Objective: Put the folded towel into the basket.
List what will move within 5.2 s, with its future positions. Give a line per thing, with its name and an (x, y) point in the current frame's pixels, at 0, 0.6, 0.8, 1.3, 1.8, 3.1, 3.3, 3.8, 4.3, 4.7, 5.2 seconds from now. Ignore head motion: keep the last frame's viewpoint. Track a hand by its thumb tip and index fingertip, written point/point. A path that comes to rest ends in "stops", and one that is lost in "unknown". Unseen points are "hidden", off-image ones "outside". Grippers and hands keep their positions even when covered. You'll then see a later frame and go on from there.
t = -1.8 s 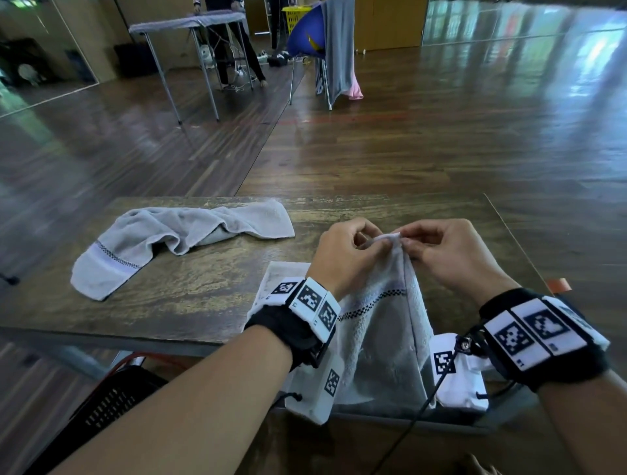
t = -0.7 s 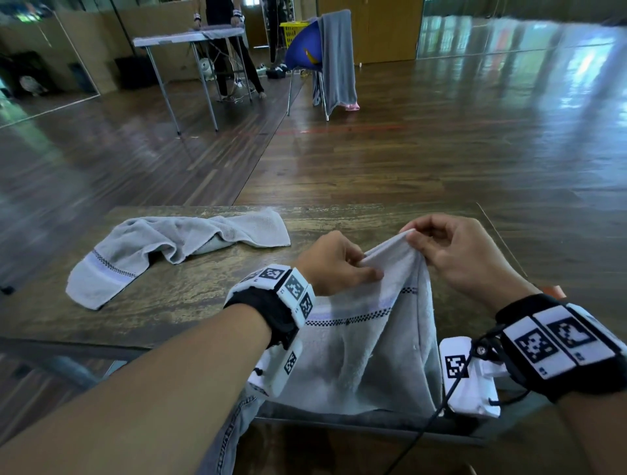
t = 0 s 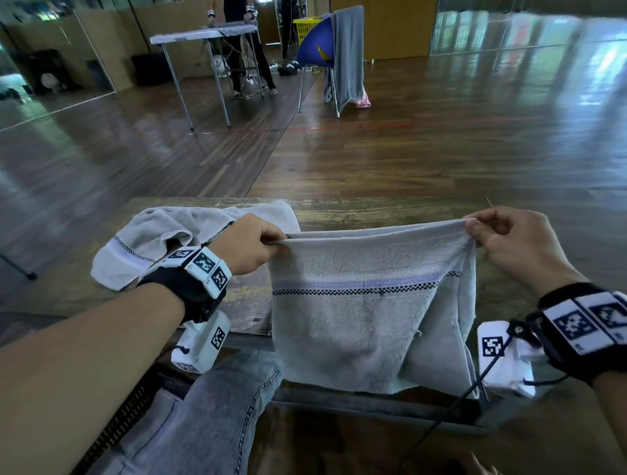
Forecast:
grey towel with checkered stripe: (372, 309) (360, 300) (360, 300) (345, 302) (344, 300) (349, 306) (349, 306) (347, 306) (346, 307) (346, 303) (368, 255)
left hand: (285, 249)/(290, 251) (303, 218)/(294, 188) (353, 275)/(360, 260) (399, 316)/(385, 266) (400, 326)/(389, 283) (300, 245)/(302, 235) (303, 249)/(300, 239) (306, 245)/(306, 242) (302, 247)/(305, 245) (300, 238)/(300, 237) (282, 155)/(293, 138)
right hand: (463, 221)/(463, 225) (435, 234)/(438, 215) (415, 272)/(424, 279) (418, 312)/(429, 320) (444, 329)/(447, 316) (428, 258)/(438, 256) (426, 269)/(438, 260) (423, 271)/(430, 267) (428, 263)/(427, 266) (428, 254)/(431, 253) (507, 172)/(505, 156)

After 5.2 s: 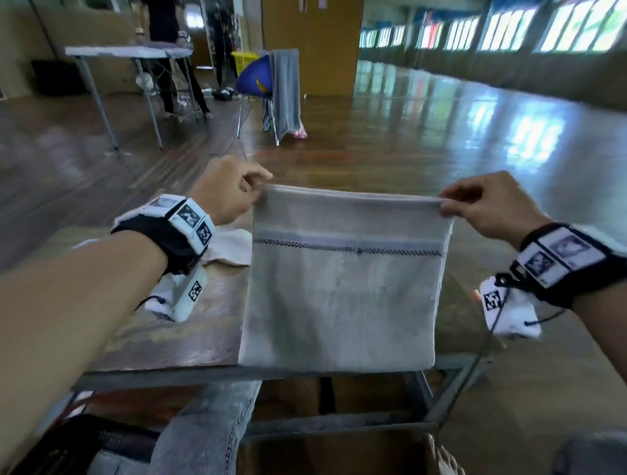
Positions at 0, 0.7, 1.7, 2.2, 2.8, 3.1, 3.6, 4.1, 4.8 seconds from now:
grey towel with checkered stripe: (347, 279) (334, 296) (337, 289) (335, 289) (332, 291) (333, 306) stops
left hand: (262, 192)/(271, 178) (246, 286)/(249, 295) (267, 255)/(269, 256) (263, 306)/(263, 300) (262, 297)/(252, 290) (305, 301)/(294, 313) (338, 309)/(337, 285) (334, 308)/(322, 278) (320, 316)/(300, 275)
right hand: (439, 211)/(437, 198) (424, 313)/(425, 310) (391, 260)/(393, 258) (406, 313)/(411, 305) (401, 302)/(409, 297) (366, 308)/(376, 319) (337, 330)/(342, 291) (337, 320)/(360, 282) (356, 320)/(388, 282)

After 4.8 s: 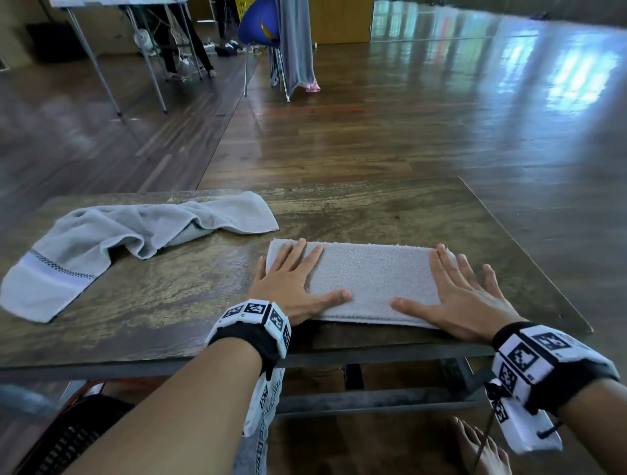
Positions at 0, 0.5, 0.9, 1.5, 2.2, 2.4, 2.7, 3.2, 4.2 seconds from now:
grey towel with checkered stripe: (364, 282) (354, 278) (360, 275) (397, 287) (407, 289) stops
left hand: (349, 294)/(321, 244) (356, 297)/(309, 244) (364, 305)/(307, 273) (338, 308)/(350, 308) (377, 276)/(357, 299) (375, 273)/(355, 292) (377, 272)/(364, 290) (369, 279)/(363, 288) (401, 273)/(397, 246)
right hand: (396, 300)/(433, 249) (386, 296)/(399, 270) (391, 322)/(391, 280) (427, 345)/(419, 313) (436, 266)/(443, 283) (437, 269)/(445, 287) (438, 267)/(445, 283) (444, 271)/(446, 245) (411, 281)/(415, 248)

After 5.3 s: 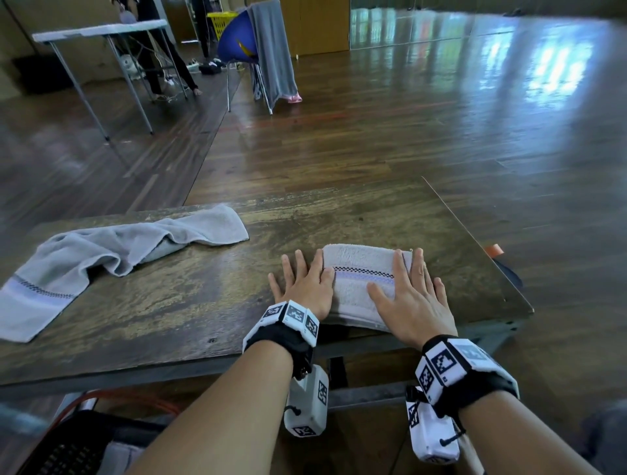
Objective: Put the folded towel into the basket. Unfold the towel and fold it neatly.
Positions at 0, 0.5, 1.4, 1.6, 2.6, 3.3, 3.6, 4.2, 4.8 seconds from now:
grey towel with checkered stripe: (362, 284) (362, 284) (350, 284) (351, 286) (104, 329) outside outside outside hidden
grey towel with checkered stripe: (116, 251) (116, 251) (116, 251) (116, 251) (116, 251) (116, 251) (116, 251) (116, 251) (157, 257)
left hand: (330, 267)/(322, 249) (355, 274)/(319, 251) (331, 272)/(313, 263) (333, 270)/(321, 254) (77, 313)/(74, 312) outside outside outside (126, 295)/(131, 313)
right hand: (372, 283)/(400, 249) (370, 283)/(396, 247) (375, 285)/(393, 288) (374, 270)/(391, 287) (128, 278)/(148, 261) outside/(32, 461) outside/(97, 455) outside (124, 337)/(148, 328)

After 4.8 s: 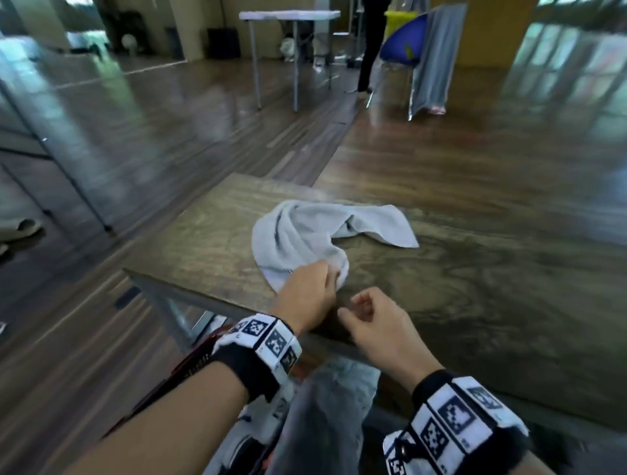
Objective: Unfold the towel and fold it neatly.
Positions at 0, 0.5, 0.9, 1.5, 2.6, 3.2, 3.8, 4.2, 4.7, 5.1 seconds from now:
grey towel with checkered stripe: (313, 233) (450, 230) (498, 200) (456, 335) (480, 201) (472, 201) (436, 186) (422, 199) (443, 229) (459, 235)
left hand: (333, 268)/(328, 284) outside (621, 72)/outside (453, 284)/(440, 302) (453, 142)/(457, 150) (452, 147)/(462, 145) (410, 142)/(415, 143) (390, 170)/(391, 180) (399, 215)/(396, 218) (407, 203)/(407, 210)
right hand: (337, 307)/(350, 305) (564, 271)/(561, 286) outside (625, 321)/outside (613, 173)/(608, 165) (600, 211)/(578, 199) (560, 178)/(557, 166) (535, 195)/(528, 185) (545, 247)/(537, 244) (585, 233)/(579, 243)

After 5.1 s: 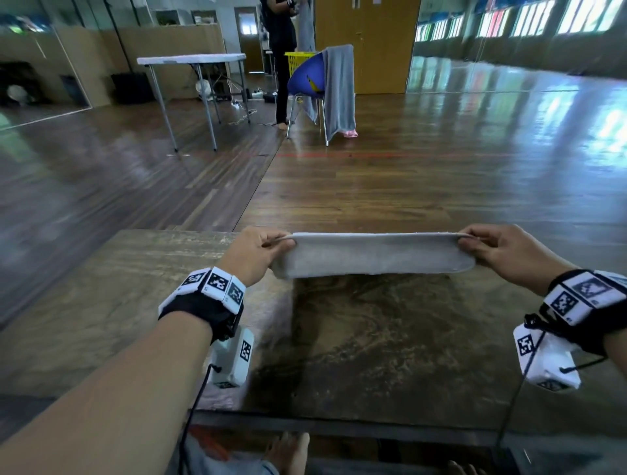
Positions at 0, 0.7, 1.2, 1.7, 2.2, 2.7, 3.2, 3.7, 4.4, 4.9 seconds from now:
grey towel with checkered stripe: (372, 254) (377, 270) (377, 261) (381, 315) (376, 323) (382, 336) (385, 354) (385, 343) stops
left hand: (294, 241)/(297, 248) (292, 251)/(292, 266) (281, 270)/(290, 252) (293, 287)/(284, 296) (304, 305)/(297, 309) (303, 282)/(297, 282) (306, 274)/(301, 280) (315, 268)/(303, 270) (317, 274)/(313, 273) (306, 270)/(309, 265)
right hand: (458, 242)/(455, 253) (485, 248)/(478, 244) (481, 222)/(476, 232) (475, 268)/(471, 282) (459, 306)/(459, 316) (459, 278)/(464, 290) (458, 275)/(474, 292) (444, 272)/(443, 276) (443, 282)/(441, 278) (448, 277)/(442, 271)

